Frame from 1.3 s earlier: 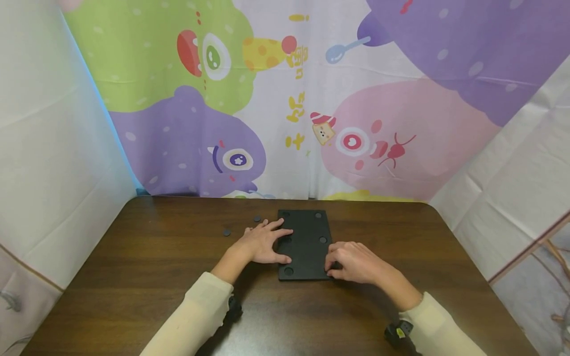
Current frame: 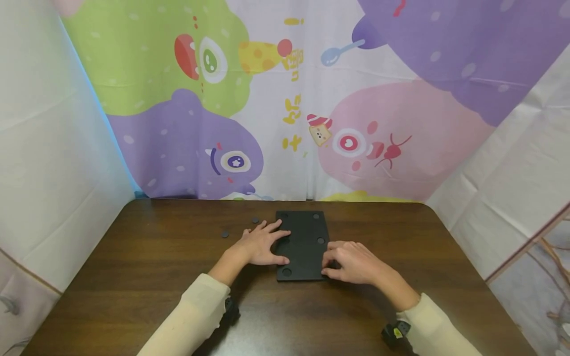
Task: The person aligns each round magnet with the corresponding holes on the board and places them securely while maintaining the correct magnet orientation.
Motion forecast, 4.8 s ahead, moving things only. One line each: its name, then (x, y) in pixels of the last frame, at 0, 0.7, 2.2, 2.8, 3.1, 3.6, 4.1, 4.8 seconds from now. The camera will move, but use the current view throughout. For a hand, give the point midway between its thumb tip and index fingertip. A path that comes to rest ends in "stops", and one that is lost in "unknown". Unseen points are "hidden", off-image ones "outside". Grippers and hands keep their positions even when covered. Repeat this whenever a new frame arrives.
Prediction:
right hand: (320, 268) (316, 261) (316, 250) (316, 247) (316, 244) (316, 242) (315, 239) (311, 239)

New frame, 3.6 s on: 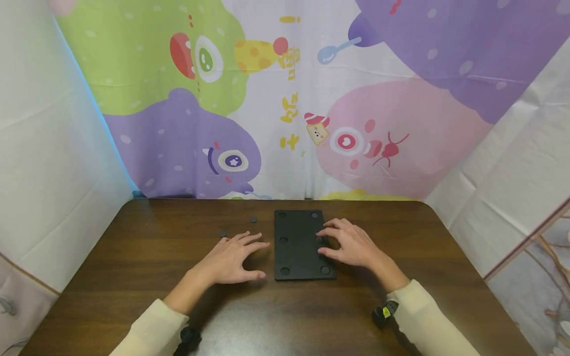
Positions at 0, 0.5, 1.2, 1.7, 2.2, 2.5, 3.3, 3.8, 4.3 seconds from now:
left hand: (265, 254) (255, 252) (246, 247) (244, 244) (245, 244) (246, 245) (248, 247) stops

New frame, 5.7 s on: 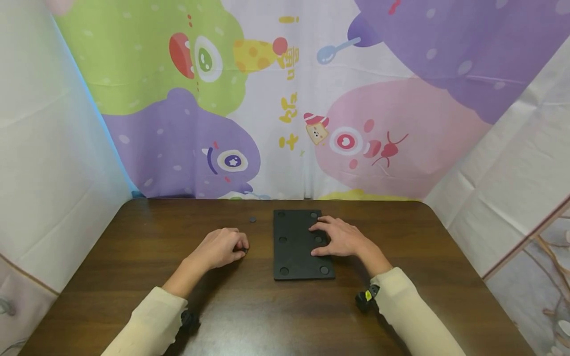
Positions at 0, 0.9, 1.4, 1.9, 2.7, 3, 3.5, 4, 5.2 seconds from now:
small round dark magnet: (243, 250) (246, 250) (247, 250) (250, 251) (260, 253) (264, 253) (269, 256) (274, 257) (285, 265)
left hand: (246, 248) (245, 248) (246, 248) (248, 248) (256, 251) (259, 251) (265, 253) (270, 255) (281, 262)

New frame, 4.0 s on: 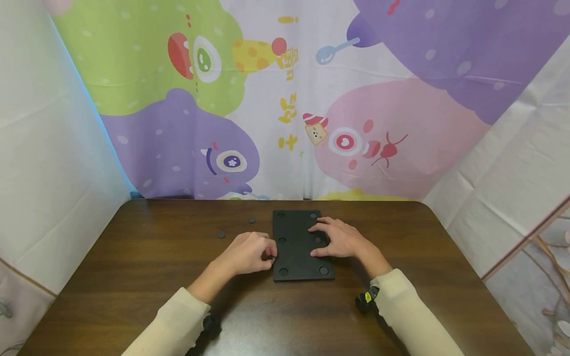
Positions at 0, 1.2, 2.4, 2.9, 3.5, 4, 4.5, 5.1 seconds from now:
small round dark magnet: (273, 258) (284, 266) (284, 272) stops
left hand: (270, 256) (280, 263) (282, 269) (282, 271) (282, 270) (281, 265) (279, 255) (272, 253)

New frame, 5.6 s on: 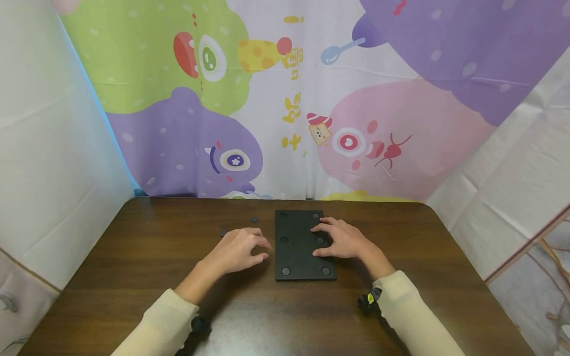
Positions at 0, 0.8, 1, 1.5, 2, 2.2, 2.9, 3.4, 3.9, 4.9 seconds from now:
left hand: (266, 250) (255, 245) (251, 245) (241, 244) (238, 242) (236, 240) (232, 231) (230, 230) stops

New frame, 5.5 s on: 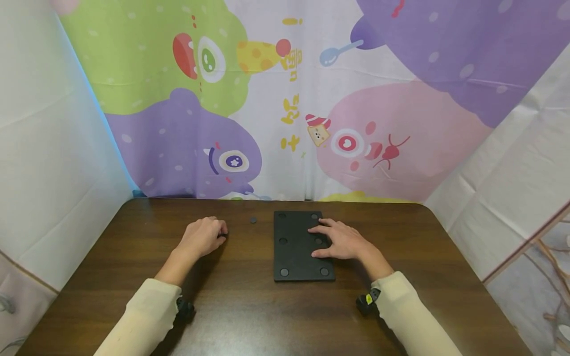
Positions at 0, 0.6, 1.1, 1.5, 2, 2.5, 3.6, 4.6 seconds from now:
small round dark magnet: (224, 235) (226, 237) (228, 237) (232, 236) (240, 236) (246, 235) (260, 234) (273, 236)
left hand: (225, 234) (224, 237) (228, 235) (232, 235) (239, 234) (246, 234) (258, 233) (271, 233)

